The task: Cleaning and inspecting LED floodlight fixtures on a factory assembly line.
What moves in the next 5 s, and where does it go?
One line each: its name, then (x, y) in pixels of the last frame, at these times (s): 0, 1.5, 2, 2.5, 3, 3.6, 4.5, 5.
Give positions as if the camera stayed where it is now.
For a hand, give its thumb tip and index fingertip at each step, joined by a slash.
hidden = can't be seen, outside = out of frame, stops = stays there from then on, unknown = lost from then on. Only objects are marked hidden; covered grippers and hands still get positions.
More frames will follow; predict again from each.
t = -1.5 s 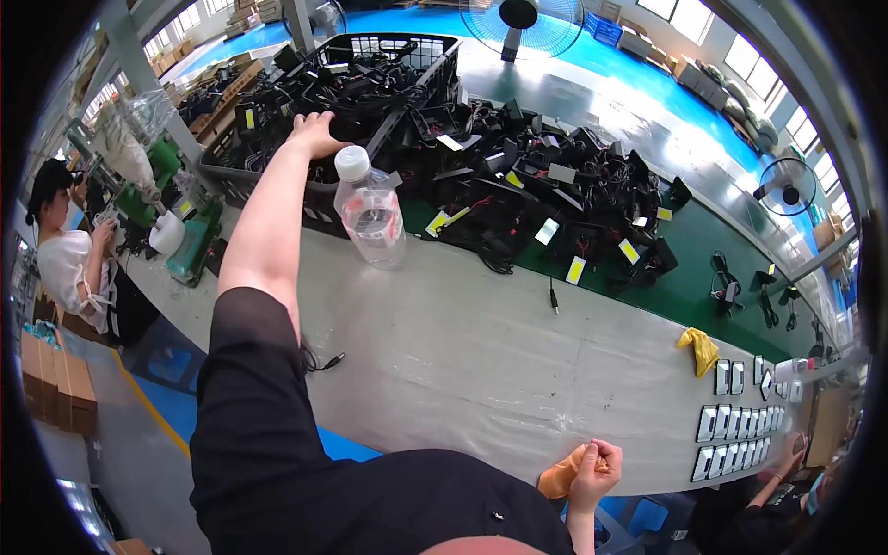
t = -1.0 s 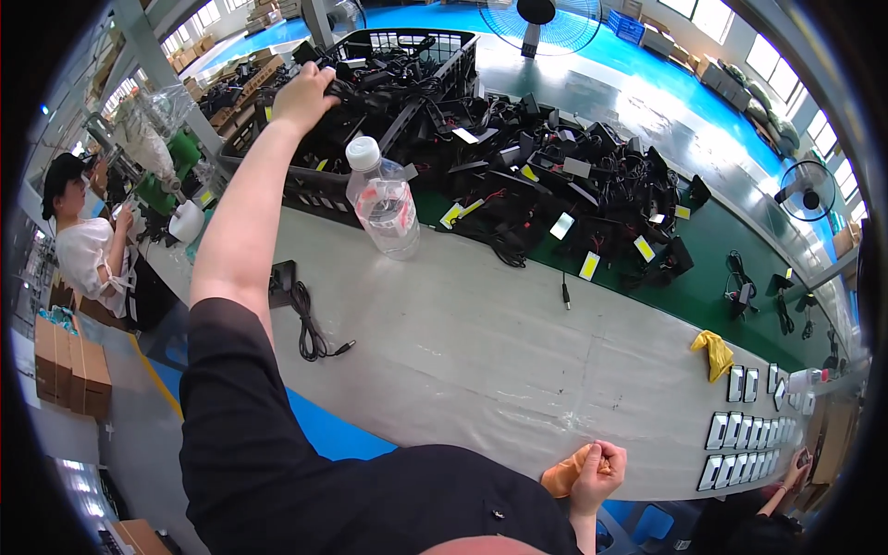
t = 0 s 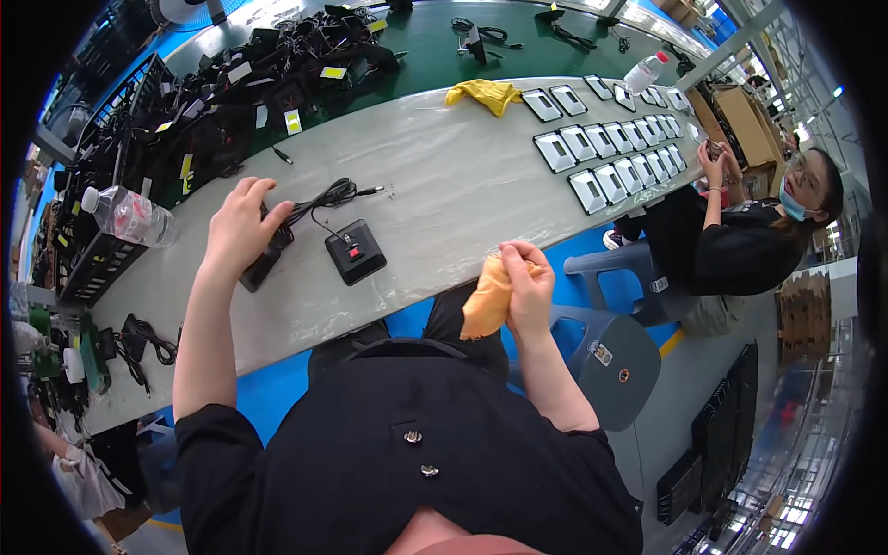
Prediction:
orange cloth: (487, 300) (361, 291) (380, 317) (350, 271) (358, 325) (370, 281) (513, 346) (513, 359)
black LED floodlight with cable: (266, 254) (350, 270) (355, 299) (357, 294) (354, 297) (366, 287) (382, 274) (504, 284)
left hand: (288, 208)/(269, 186) (325, 233)/(373, 248) (326, 231)/(381, 277) (335, 223)/(381, 275) (334, 224)/(381, 280) (346, 219)/(393, 270) (334, 205)/(407, 239) (501, 223)/(514, 258)
right hand: (508, 248)/(502, 246) (386, 315)/(360, 293) (414, 328)/(387, 323) (376, 304)/(344, 291) (392, 346)/(369, 336) (402, 317)/(371, 303) (510, 295)/(503, 272) (502, 310)/(493, 274)

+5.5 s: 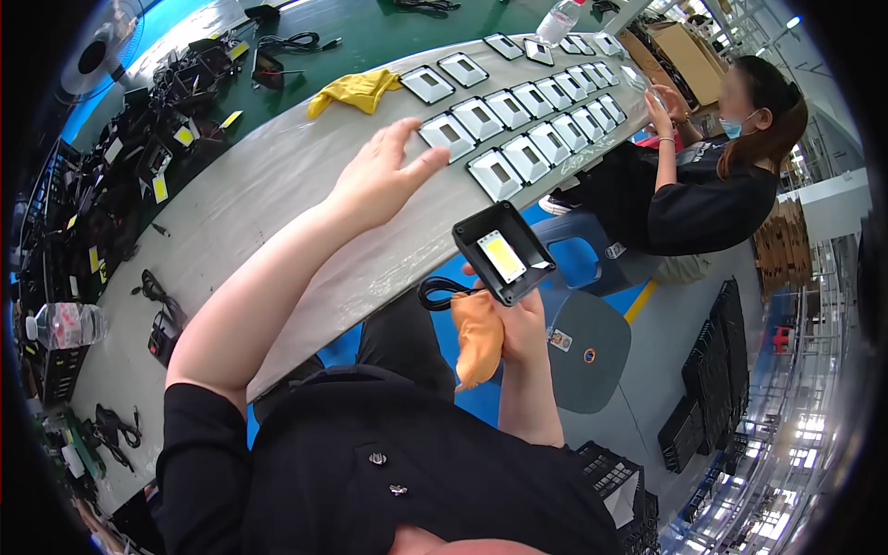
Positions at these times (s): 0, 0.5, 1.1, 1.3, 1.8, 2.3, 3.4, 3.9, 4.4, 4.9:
orange cloth: (477, 337) (491, 334) (365, 334) (363, 326) (338, 327) (330, 316) (408, 319) (342, 379) (184, 427) (195, 359)
black LED floodlight with cable: (504, 254) (516, 252) (291, 297) (289, 298) (280, 304) (274, 300) (282, 293) (230, 366) (119, 388) (96, 408)
silver reflector cover: (445, 136) (428, 160) (275, 304) (275, 306) (269, 314) hidden hidden hidden hidden hidden
left hand: (440, 156)/(419, 130) (424, 189)/(402, 125) (285, 330)/(242, 265) (292, 326)/(246, 262) (293, 332)/(244, 264) (294, 327)/(236, 265) (289, 315)/(264, 273) (247, 387)/(212, 348) (136, 403)/(108, 377) (160, 359)/(129, 322)
right hand: (488, 287)/(480, 261) (513, 279)/(505, 257) (315, 292)/(314, 286) (305, 290)/(306, 283) (296, 312)/(280, 282) (285, 303)/(282, 270) (352, 289)/(334, 265) (295, 366)/(282, 345) (156, 427)/(145, 405) (191, 338)/(178, 306)

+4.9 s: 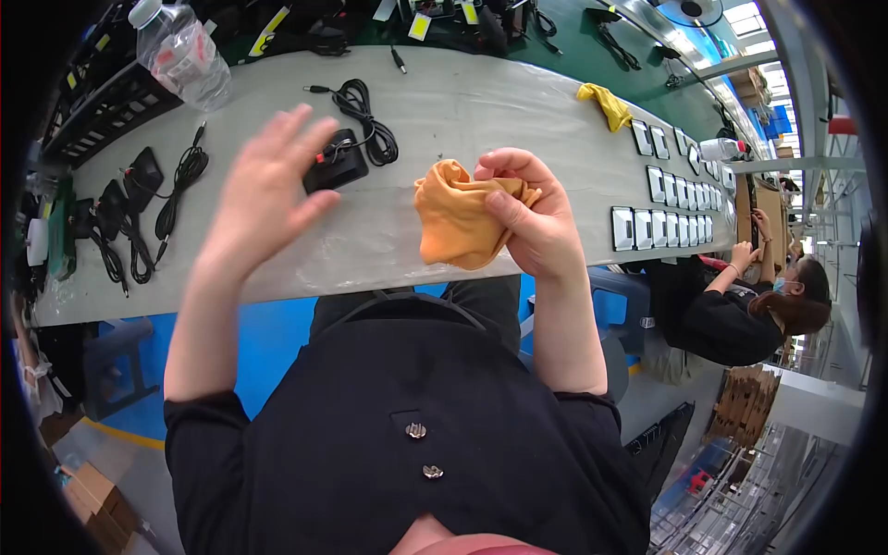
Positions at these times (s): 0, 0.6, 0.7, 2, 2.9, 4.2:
orange cloth: (462, 215) (491, 256) (492, 263) (498, 292) (568, 342) (605, 367)
black LED floodlight with cable: (336, 161) (483, 195) (488, 199) (493, 263) (483, 260) (594, 321)
left hand: (305, 181)/(311, 115) (439, 170)/(490, 143) (443, 172)/(496, 142) (445, 223)/(496, 171) (411, 181)/(506, 198) (632, 313)/(614, 249)
right hand: (495, 196)/(486, 156) (491, 226)/(509, 196) (493, 232)/(507, 205) (521, 275)/(525, 252) (586, 343)/(594, 320) (604, 331)/(602, 308)

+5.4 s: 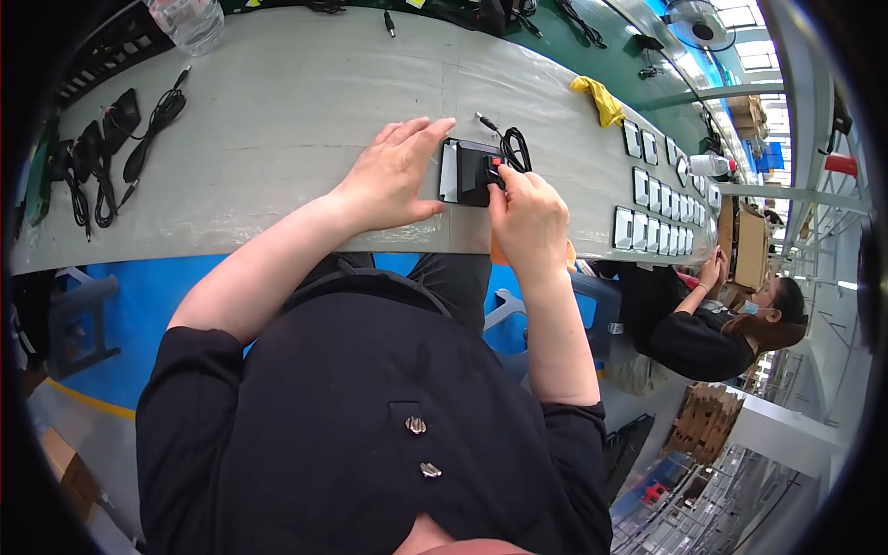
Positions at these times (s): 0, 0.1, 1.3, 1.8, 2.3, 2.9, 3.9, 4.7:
orange cloth: (499, 250) (497, 250) (505, 251) (482, 251) (482, 244) (476, 254) (466, 250) (466, 246)
black LED floodlight with cable: (479, 173) (471, 172) (464, 159) (243, 120) (134, 129) (125, 133) stops
left hand: (435, 198)/(451, 118) (437, 197)/(453, 117) (454, 188)/(471, 143) (243, 155)/(241, 95) (133, 161)/(128, 110) unknown
right hand: (496, 187)/(503, 172) (489, 184)/(496, 173) (495, 200)/(505, 162) (477, 190)/(481, 155) (480, 184)/(480, 160) (498, 198)/(496, 190) (488, 197)/(482, 189) (487, 191)/(480, 183)

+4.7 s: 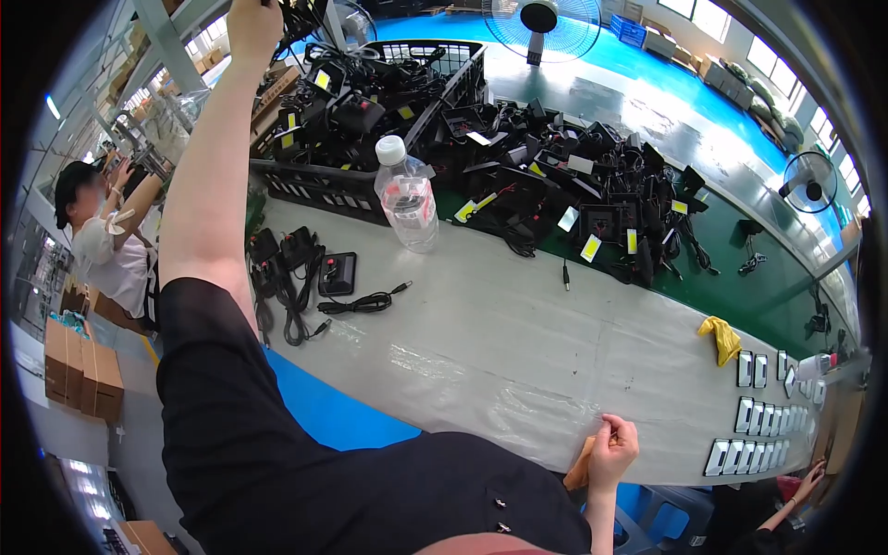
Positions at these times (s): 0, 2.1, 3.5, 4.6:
orange cloth: (580, 465) (581, 455) (575, 319) (555, 318)
tangled bunch of black floodlights: (298, 21) hidden (644, 376) (644, 376)
black LED floodlight with cable: hidden hidden (573, 182) (399, 154)
black LED floodlight with cable: hidden (543, 270) (544, 276) (524, 262)
right hand: (609, 424)/(606, 418) (593, 419)/(633, 378) (590, 262)/(585, 250) (531, 264)/(546, 238)

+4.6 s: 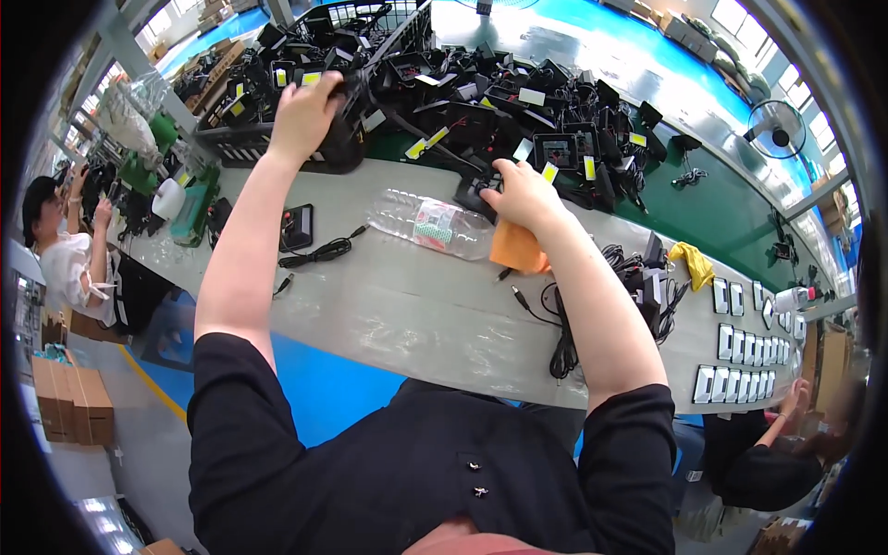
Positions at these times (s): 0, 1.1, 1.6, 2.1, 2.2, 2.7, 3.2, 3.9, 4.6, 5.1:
orange cloth: (518, 246) (662, 304) (625, 337) (611, 354) (611, 355) (606, 335) (674, 355) (629, 392) (663, 445) (666, 428)
clear plastic bottle with white cap: (430, 225) (447, 224) (540, 293) (580, 318) (585, 322) (534, 266) (337, 145) (463, 227) stops
black LED floodlight with cable: hidden hidden hidden hidden hidden hidden (474, 162) (474, 162) (485, 164) (498, 188)
left hand: (340, 95)/(343, 77) (420, 255)/(427, 189) (478, 294)/(520, 236) (475, 280)/(551, 247) (478, 280)/(554, 250) (472, 275)/(480, 204) (356, 152)/(329, 132) (611, 395)/(626, 379) (519, 223)/(526, 194) (475, 17)/(507, 11)
right hand: (488, 192)/(501, 167) (679, 274)/(683, 236) (644, 335)/(664, 300) (625, 339)/(644, 303) (623, 340)/(644, 302) (646, 328)/(656, 277) (707, 354)/(719, 319) (642, 402)/(665, 349) (681, 452)/(685, 431) (685, 437)/(686, 414)

